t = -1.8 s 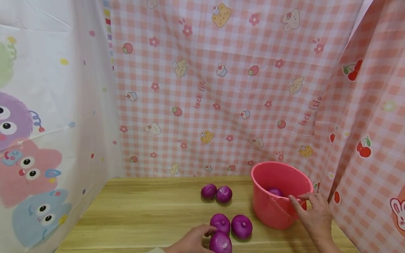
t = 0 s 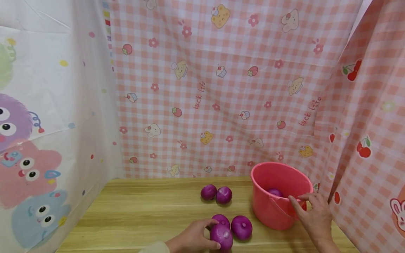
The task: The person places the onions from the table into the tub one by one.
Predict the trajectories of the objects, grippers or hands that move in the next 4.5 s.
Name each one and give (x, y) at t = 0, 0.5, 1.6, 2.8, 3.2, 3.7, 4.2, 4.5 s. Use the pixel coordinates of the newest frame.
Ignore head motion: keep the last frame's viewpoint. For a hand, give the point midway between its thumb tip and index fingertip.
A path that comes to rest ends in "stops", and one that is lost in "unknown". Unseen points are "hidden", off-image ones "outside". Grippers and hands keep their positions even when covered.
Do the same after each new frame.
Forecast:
purple onion: (221, 238) (226, 218) (243, 177) hidden hidden hidden hidden hidden
left hand: (219, 230) (223, 212) (240, 172) (255, 166) (243, 167) (231, 175) (221, 184) (217, 195)

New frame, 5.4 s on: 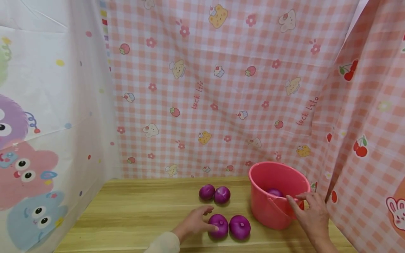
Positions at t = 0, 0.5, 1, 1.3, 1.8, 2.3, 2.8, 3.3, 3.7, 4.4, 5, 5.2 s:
purple onion: (218, 226) (218, 226) (218, 226) (218, 226) (217, 225) (215, 222) (214, 217) (214, 211) (216, 203) (221, 187) (233, 175) (239, 172)
left hand: (214, 214) (215, 218) (215, 220) (215, 220) (215, 220) (213, 216) (212, 211) (212, 205) (213, 198) (219, 183) (230, 170) (236, 168)

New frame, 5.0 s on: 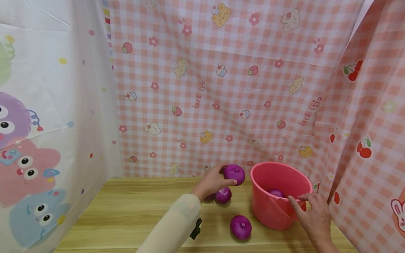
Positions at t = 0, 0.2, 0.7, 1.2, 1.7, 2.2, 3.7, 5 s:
purple onion: (234, 175) (241, 172) (257, 170) (271, 184) (281, 191) stops
left hand: (231, 170) (238, 168) (255, 167) (264, 170) (254, 167) (244, 173) (233, 204) (237, 222)

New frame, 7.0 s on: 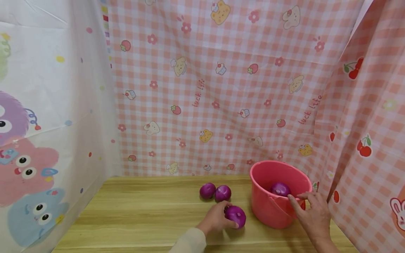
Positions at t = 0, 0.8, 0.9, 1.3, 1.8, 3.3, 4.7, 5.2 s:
purple onion: (235, 217) (232, 193) (232, 191) (236, 181) (247, 170) (266, 184) stops
left hand: (232, 211) (230, 189) (230, 186) (234, 176) (245, 167) (247, 163) (209, 174) (205, 181)

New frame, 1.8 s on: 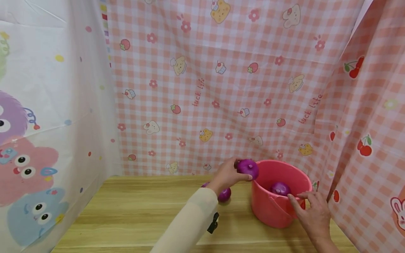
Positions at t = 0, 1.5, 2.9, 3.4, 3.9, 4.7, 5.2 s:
purple onion: (247, 169) (266, 184) stops
left hand: (245, 166) (247, 162) (209, 174) (205, 180) (206, 185) (206, 187) (201, 185)

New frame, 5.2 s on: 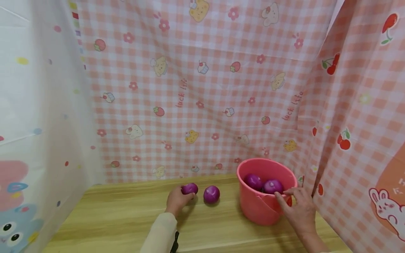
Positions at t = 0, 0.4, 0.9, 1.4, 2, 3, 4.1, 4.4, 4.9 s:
purple onion: (189, 190) (187, 185) (190, 178) (195, 172) (210, 163) (255, 167) hidden hidden hidden
left hand: (189, 187) (187, 183) (189, 176) (194, 170) (209, 161) (252, 165) (227, 163) (219, 166) (211, 174)

